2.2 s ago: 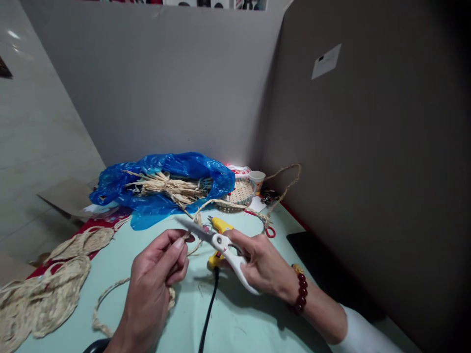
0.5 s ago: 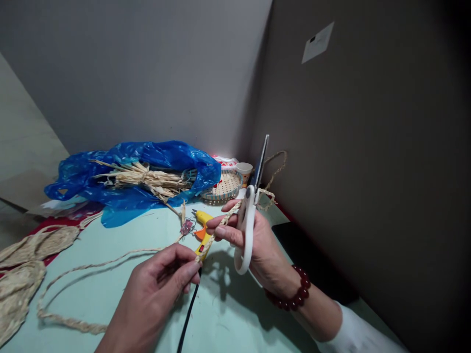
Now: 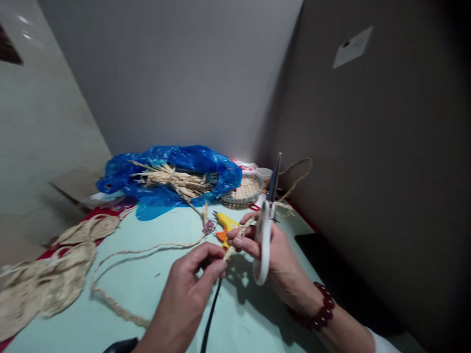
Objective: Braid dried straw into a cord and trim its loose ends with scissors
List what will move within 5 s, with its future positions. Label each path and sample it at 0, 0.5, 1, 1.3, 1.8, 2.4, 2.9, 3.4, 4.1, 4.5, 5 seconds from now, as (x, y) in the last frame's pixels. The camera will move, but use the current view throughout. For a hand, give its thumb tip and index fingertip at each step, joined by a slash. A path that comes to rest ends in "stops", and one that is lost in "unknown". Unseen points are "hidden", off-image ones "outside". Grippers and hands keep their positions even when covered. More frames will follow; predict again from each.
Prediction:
white-handled scissors: (267, 212) (258, 219) (255, 219) (254, 219) (252, 217) (231, 244) (234, 244) (235, 244) (236, 234) (260, 212) (288, 201)
braided straw cord: (229, 254) (229, 248) (231, 256) (228, 257) (226, 254) (195, 228) (193, 233) (191, 235) (198, 232) (212, 237) (236, 254)
left hand: (227, 258)/(228, 264) (221, 259)/(228, 265) (224, 268)/(234, 273) (224, 267)/(229, 282) (225, 259)/(228, 280) (193, 235)/(195, 241) (189, 244)/(193, 244) (186, 244)/(191, 255) (190, 241)/(198, 236) (206, 248)/(206, 251) (239, 268)/(236, 271)
right hand: (234, 238)/(243, 222) (227, 244)/(237, 228) (229, 239)/(238, 227) (229, 244)/(238, 228) (231, 230)/(240, 226) (244, 260)/(236, 240) (250, 254)/(239, 228) (261, 250)/(241, 224) (241, 250)/(236, 243) (238, 230)/(242, 224) (257, 214)/(261, 216)

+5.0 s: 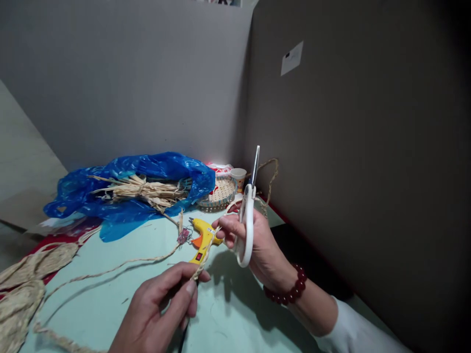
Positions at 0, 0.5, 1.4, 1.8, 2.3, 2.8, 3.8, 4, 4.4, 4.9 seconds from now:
white-handled scissors: (249, 199) (242, 201) (210, 240) (213, 240) (211, 246) (207, 245) (248, 199) (249, 198) (235, 208) (236, 208)
braided straw cord: (202, 261) (202, 257) (139, 243) (140, 245) (154, 249) (156, 252) (207, 259) (206, 257) (202, 259) (204, 262)
left hand: (204, 275)/(206, 278) (202, 271)/(206, 284) (140, 242)/(144, 255) (142, 247)/(143, 254) (154, 255)/(159, 254) (162, 257)/(165, 251) (203, 276)/(207, 287) (200, 273)/(203, 282) (199, 268)/(198, 275) (204, 274)/(204, 271)
right hand: (220, 217)/(228, 217) (214, 228)/(220, 220) (235, 251)/(214, 233) (236, 245)/(214, 226) (231, 247)/(210, 228) (220, 252)/(210, 244) (216, 226)/(226, 220) (217, 226)/(226, 220) (202, 244)/(219, 228) (205, 245)/(221, 224)

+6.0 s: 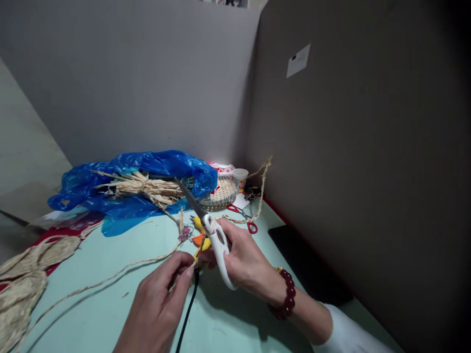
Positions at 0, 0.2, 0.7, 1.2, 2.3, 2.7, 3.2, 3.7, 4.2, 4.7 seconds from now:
white-handled scissors: (210, 227) (223, 215) (218, 226) (206, 243) (209, 239) (209, 241) (208, 236) (247, 199) (264, 183) (141, 44)
braided straw cord: (197, 258) (200, 252) (172, 244) (152, 241) (153, 240) (154, 236) (156, 235) (185, 250) (227, 256) (168, 213)
left hand: (198, 266)/(198, 271) (198, 263)/(196, 272) (169, 249)/(170, 248) (151, 245)/(151, 240) (150, 249)/(152, 239) (150, 247)/(153, 241) (154, 249)/(157, 240) (184, 256)/(187, 256) (218, 289)/(214, 317) (182, 255)/(187, 267)
right hand: (204, 255)/(212, 245) (202, 250)/(217, 232) (208, 257)/(216, 237) (230, 260)/(213, 243) (232, 250)/(212, 228) (236, 254)/(212, 229) (232, 247)/(211, 232) (223, 214)/(224, 213) (242, 200)/(251, 206) (127, 118)/(127, 100)

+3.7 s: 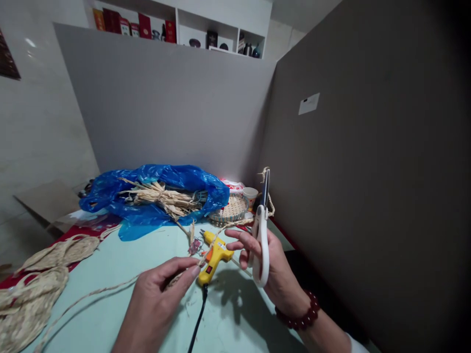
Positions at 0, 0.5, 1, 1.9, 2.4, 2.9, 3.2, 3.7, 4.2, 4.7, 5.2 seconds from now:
white-handled scissors: (261, 220) (277, 206) (204, 105) (250, 174) (248, 189) (260, 179) (260, 192) (223, 260) (222, 260) (230, 245) (224, 261)
braided straw cord: (202, 262) (240, 273) (199, 225) hidden hidden (181, 232) (179, 233) (172, 235) (178, 234) (173, 239) (171, 243)
left hand: (201, 267)/(202, 268) (230, 307)/(224, 336) (203, 265)/(204, 279) unknown
right hand: (240, 231)/(238, 230) (256, 220)/(264, 226) (185, 150)/(185, 138) (252, 185)/(253, 180) (248, 194)/(250, 190) (254, 183)/(256, 180) (251, 210)/(252, 197) (250, 273)/(224, 242) (254, 269)/(225, 244) (231, 262)/(224, 247) (233, 268)/(221, 243)

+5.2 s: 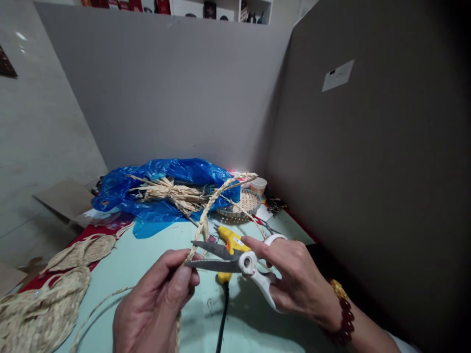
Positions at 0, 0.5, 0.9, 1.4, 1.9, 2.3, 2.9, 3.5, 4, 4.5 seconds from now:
white-handled scissors: (247, 263) (249, 264) (247, 264) (241, 259) (264, 241) (264, 241) (261, 243) (247, 269) (247, 265) (276, 232)
braided straw cord: (193, 251) (197, 247) (196, 243) (190, 244) (201, 249) (235, 272) (226, 264) (206, 264) (210, 251) (217, 253)
left hand: (200, 266)/(185, 253) (194, 266)/(186, 260) (192, 266)/(196, 262) (190, 260)/(188, 251) (195, 260)/(195, 253) (240, 282)/(235, 283) (234, 276)/(221, 267) (212, 274)/(195, 257) (216, 277)/(199, 263) (214, 263)/(211, 261)
right hand: (257, 270)/(242, 243) (270, 267)/(246, 243) (279, 271)/(249, 242) (264, 269)/(240, 249) (243, 263)/(247, 240) (237, 270)/(248, 248) (247, 276)/(252, 248) (266, 275)/(249, 243) (273, 269)/(252, 246) (251, 245)/(254, 238)

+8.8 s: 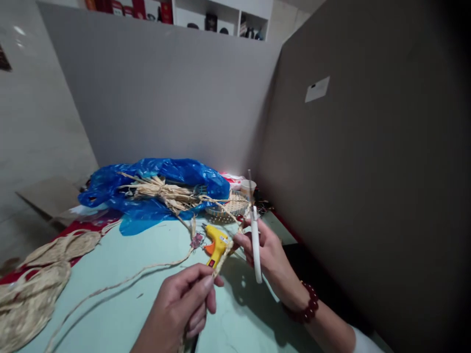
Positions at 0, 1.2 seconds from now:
braided straw cord: (222, 263) (194, 240)
left hand: (219, 272)/(223, 284) (189, 266)/(185, 252)

